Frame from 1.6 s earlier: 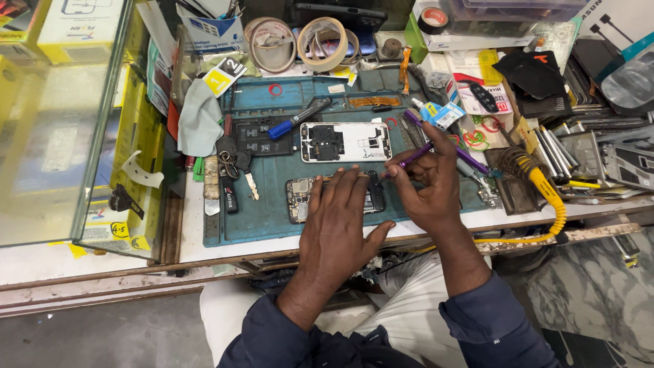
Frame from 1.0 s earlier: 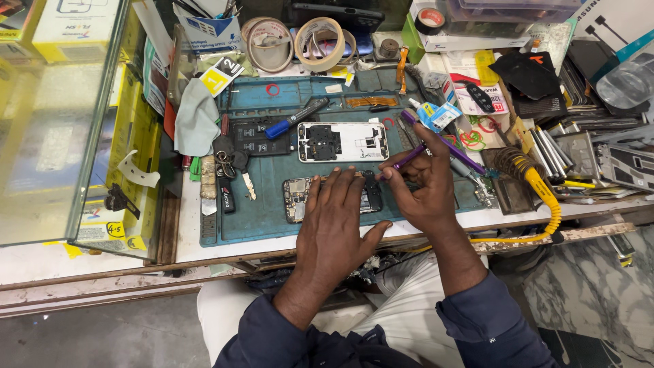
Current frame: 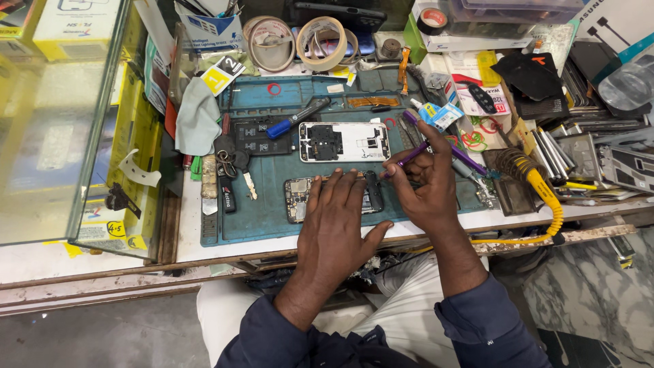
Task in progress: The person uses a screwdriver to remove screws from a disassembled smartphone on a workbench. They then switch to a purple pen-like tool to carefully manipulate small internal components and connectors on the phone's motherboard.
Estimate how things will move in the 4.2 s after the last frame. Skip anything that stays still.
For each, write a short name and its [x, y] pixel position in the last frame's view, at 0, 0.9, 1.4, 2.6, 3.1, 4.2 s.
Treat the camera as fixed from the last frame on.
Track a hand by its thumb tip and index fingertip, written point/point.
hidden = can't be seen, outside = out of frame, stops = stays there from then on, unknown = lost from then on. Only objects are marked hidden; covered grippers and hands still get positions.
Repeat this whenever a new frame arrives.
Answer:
right hand: [392, 168]/[422, 124] [386, 171]/[408, 133] [382, 173]/[406, 135] [386, 170]/[405, 128] [383, 172]/[408, 129] [388, 173]/[400, 135]

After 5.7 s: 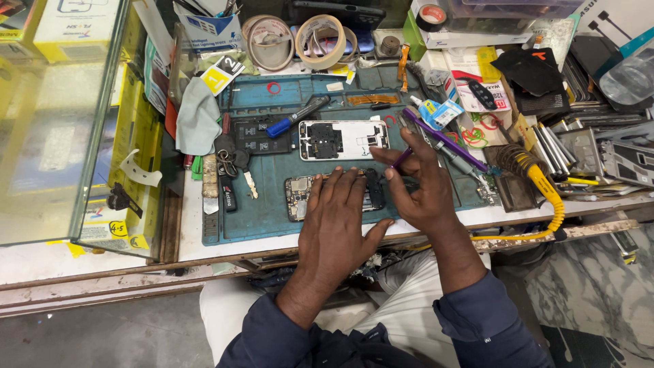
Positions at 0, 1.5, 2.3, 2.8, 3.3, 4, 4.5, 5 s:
purple precision screwdriver: [402, 158] [400, 160] [421, 145] [412, 146] [411, 146] [423, 148] [415, 163] [412, 164]
left hand: [390, 221]/[360, 177] [387, 223]/[359, 177] [390, 223]/[373, 183] [389, 222]/[372, 183] [390, 222]/[372, 183] [390, 222]/[363, 178] stops
right hand: [388, 172]/[406, 130] [388, 171]/[409, 128] [410, 146]/[437, 131] [404, 147]/[426, 136] [402, 147]/[425, 136] [412, 149]/[438, 132] [405, 164]/[430, 138] [400, 166]/[425, 139]

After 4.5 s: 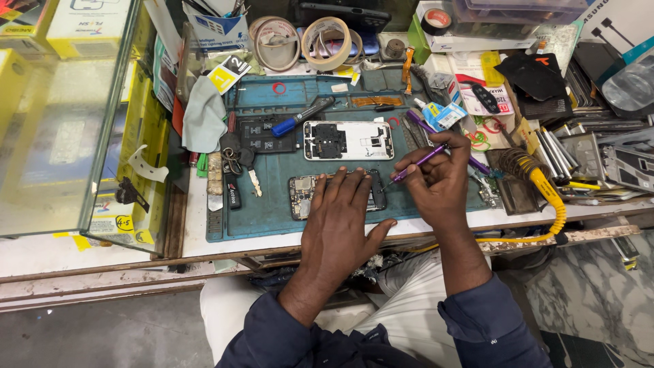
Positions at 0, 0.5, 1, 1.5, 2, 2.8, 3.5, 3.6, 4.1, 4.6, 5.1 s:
purple precision screwdriver: [418, 164] [416, 164] [412, 162] [409, 163] [408, 163] [384, 163] [389, 159] stops
right hand: [408, 164]/[433, 138] [404, 166]/[429, 139] [402, 163]/[426, 138] [399, 166]/[420, 141] [399, 166]/[420, 141] [380, 171]/[380, 135] [383, 171]/[380, 132] [383, 173]/[380, 133] [374, 171]/[388, 130] [379, 171]/[388, 129] [381, 167]/[383, 129]

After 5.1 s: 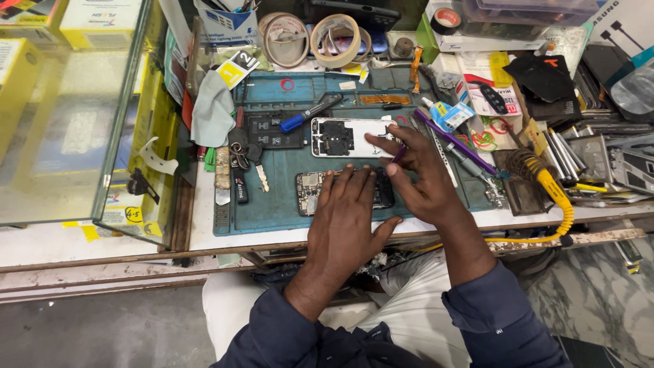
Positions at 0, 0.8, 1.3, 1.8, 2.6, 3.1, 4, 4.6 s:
purple precision screwdriver: [399, 156] [404, 155] [404, 158] [403, 156] [404, 155] [402, 155] [418, 120] [413, 129]
right hand: [388, 166]/[392, 127] [387, 168]/[404, 128] [387, 172]/[403, 134] [391, 167]/[404, 129] [389, 166]/[408, 126] [384, 167]/[405, 127] [405, 124]/[437, 84] [401, 134]/[426, 95]

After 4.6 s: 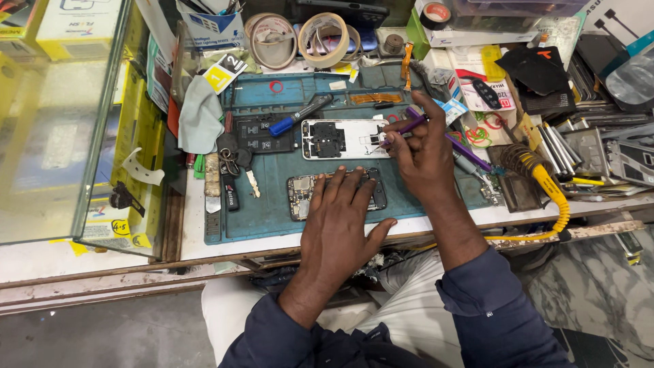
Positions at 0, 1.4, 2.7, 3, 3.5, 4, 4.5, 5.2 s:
purple precision screwdriver: [406, 129] [422, 144] [411, 183] [412, 183] [413, 183] [413, 183] [409, 186] [408, 188]
right hand: [393, 134]/[417, 94] [409, 146]/[444, 109] [399, 189]/[423, 151] [400, 188]/[425, 151] [401, 187]/[426, 151] [400, 187]/[425, 151] [393, 193]/[421, 154] [393, 194]/[420, 154]

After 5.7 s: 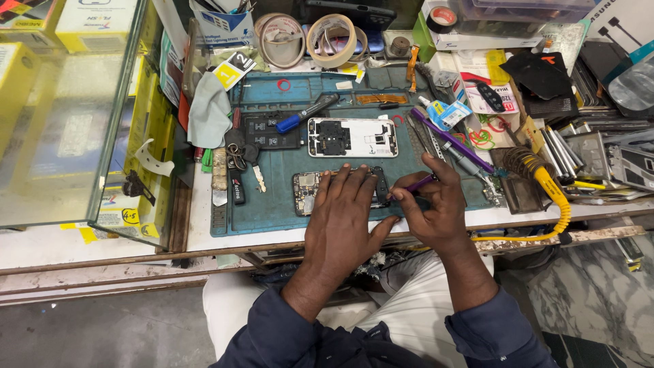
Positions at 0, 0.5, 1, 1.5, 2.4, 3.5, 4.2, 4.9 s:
right hand: [398, 192]/[425, 154] [392, 196]/[415, 149] [387, 194]/[403, 153] [390, 190]/[406, 151] [396, 191]/[405, 151] [389, 198]/[404, 152] [391, 191]/[413, 150] [387, 195]/[402, 156]

